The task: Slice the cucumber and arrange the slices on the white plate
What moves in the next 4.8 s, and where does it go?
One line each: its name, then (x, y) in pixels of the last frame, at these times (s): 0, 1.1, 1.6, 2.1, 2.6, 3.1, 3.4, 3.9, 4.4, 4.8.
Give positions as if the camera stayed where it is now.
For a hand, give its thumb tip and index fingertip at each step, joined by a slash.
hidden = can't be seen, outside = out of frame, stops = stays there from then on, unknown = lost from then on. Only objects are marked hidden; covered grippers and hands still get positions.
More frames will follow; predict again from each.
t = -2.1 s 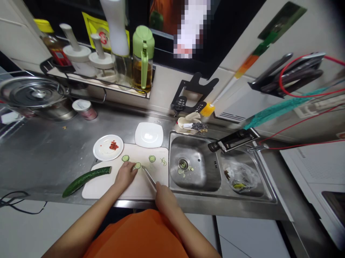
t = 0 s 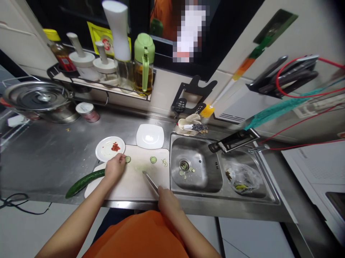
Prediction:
cucumber slice: (154, 160) (153, 160) (146, 163) (139, 166) (140, 167) (139, 167) (140, 167) (141, 167) (128, 159) (127, 159)
left hand: (124, 159)/(125, 158) (152, 161)/(154, 159) (143, 163)/(144, 162) (138, 167)/(138, 164) (138, 168)/(138, 165) (137, 168)/(138, 165) (137, 168)/(138, 165) (138, 167)/(138, 168) (124, 159)/(124, 160) (132, 158)/(133, 157)
right hand: (164, 198)/(159, 193) (164, 198)/(158, 194) (164, 197)/(159, 193) (164, 197)/(159, 192) (159, 190)/(154, 186) (158, 189)/(153, 185) (156, 189)/(152, 186) (163, 198)/(157, 193) stops

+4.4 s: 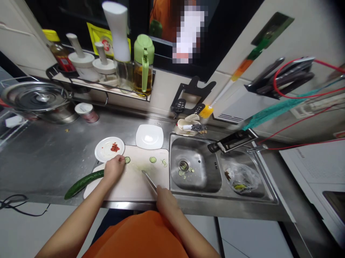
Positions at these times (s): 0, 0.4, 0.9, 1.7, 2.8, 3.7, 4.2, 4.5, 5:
cucumber slice: (153, 160) (153, 160) (153, 160) (153, 159) (138, 168) (139, 168) (132, 163) (127, 160) (127, 160)
left hand: (124, 159)/(123, 160) (132, 159)/(132, 157) (149, 160)/(151, 158) (151, 161)/(149, 164) (134, 169)/(136, 168) (134, 168)/(135, 168) (131, 164)/(130, 165) (124, 159)/(124, 160) (148, 159)/(148, 155)
right hand: (163, 198)/(157, 193) (163, 197)/(157, 193) (163, 197)/(157, 193) (163, 197)/(158, 192) (161, 195)/(156, 187) (155, 193)/(150, 187) (162, 199)/(157, 194) stops

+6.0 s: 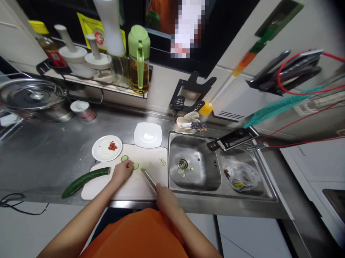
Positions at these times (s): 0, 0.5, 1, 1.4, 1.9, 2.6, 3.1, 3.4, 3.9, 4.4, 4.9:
kitchen knife with black handle: (151, 181) (146, 177) (145, 178) (145, 178) (149, 183) (155, 179) (163, 172) (163, 172) (162, 186) stops
square white plate: (148, 135) (148, 135) (148, 135) (148, 135) (148, 135) (148, 135) (148, 135) (148, 135) (148, 135) (149, 135) (147, 155)
cucumber slice: (135, 166) (135, 166) (136, 165) (136, 165) (133, 164) (124, 159) stops
left hand: (131, 167)/(132, 165) (133, 168)/(133, 164) (133, 168)/(133, 165) (133, 167)/(133, 165) (131, 164)/(130, 165) (120, 159)/(120, 158) (122, 162)/(123, 161) (115, 156)/(118, 155) (135, 143)/(132, 140) (136, 139)/(134, 140) (131, 161)/(129, 163)
right hand: (162, 196)/(157, 190) (155, 189)/(150, 184) (154, 187)/(149, 184) (154, 189)/(149, 185) (161, 196)/(155, 192) (161, 191)/(157, 180) (161, 188)/(161, 174) (161, 185)/(162, 173) (161, 160)/(163, 153) (163, 144)/(162, 141) (163, 167)/(161, 162)

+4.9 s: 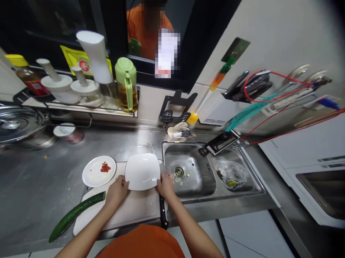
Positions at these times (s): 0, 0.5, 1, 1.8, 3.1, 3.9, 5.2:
square white plate: (143, 171) (143, 178) stops
cucumber slice: (120, 179) (120, 179) (120, 179) (120, 179) (142, 168) (143, 164) (143, 164)
left hand: (127, 181)/(125, 183) (127, 188)/(126, 189) (119, 185)/(120, 182) (117, 180)/(118, 180) (141, 165)/(141, 165) (141, 160)/(142, 160) (140, 160)/(141, 159)
right hand: (160, 180)/(158, 176) (160, 187)/(159, 183) (160, 185)/(160, 181) (148, 186)/(145, 183) (146, 169)/(145, 170) (148, 165)/(147, 165) (147, 166)/(145, 167)

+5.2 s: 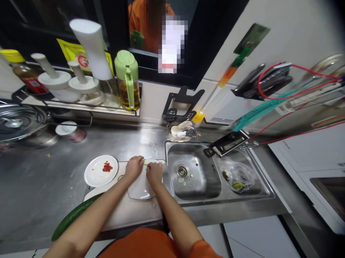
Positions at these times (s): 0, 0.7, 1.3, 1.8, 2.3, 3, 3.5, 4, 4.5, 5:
cucumber slice: (121, 178) (121, 178) (122, 179) (123, 180) (132, 176) (144, 172) (145, 168) stops
left hand: (142, 160)/(143, 159) (118, 180)/(120, 177) (119, 180)/(122, 178) (120, 179)/(122, 178) (131, 172)/(131, 173) (142, 174)/(143, 171) (143, 169)/(142, 168) (140, 167)/(140, 163) (141, 168)/(142, 166) (141, 168)/(143, 166)
right hand: (150, 166)/(148, 167) (150, 185)/(147, 186) (145, 188)/(143, 188) (132, 180)/(130, 176) (135, 175)/(134, 176) (146, 171)/(146, 171) (148, 168)/(148, 168) (149, 162)/(146, 163) stops

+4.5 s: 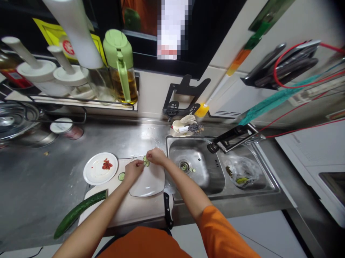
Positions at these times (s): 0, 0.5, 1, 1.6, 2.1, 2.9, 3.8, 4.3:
left hand: (142, 165)/(143, 163) (142, 165)/(144, 163) (141, 165)/(142, 161) (142, 166)/(147, 160) (143, 166)/(147, 162) (145, 165)/(145, 163) (125, 173)/(126, 171) (120, 176)/(119, 177)
right hand: (150, 158)/(147, 159) (150, 157)/(148, 159) (149, 157)/(148, 159) (148, 157)/(148, 159) (148, 158)/(149, 160) (148, 160)/(148, 161) (155, 174)/(153, 175) (146, 189)/(145, 190)

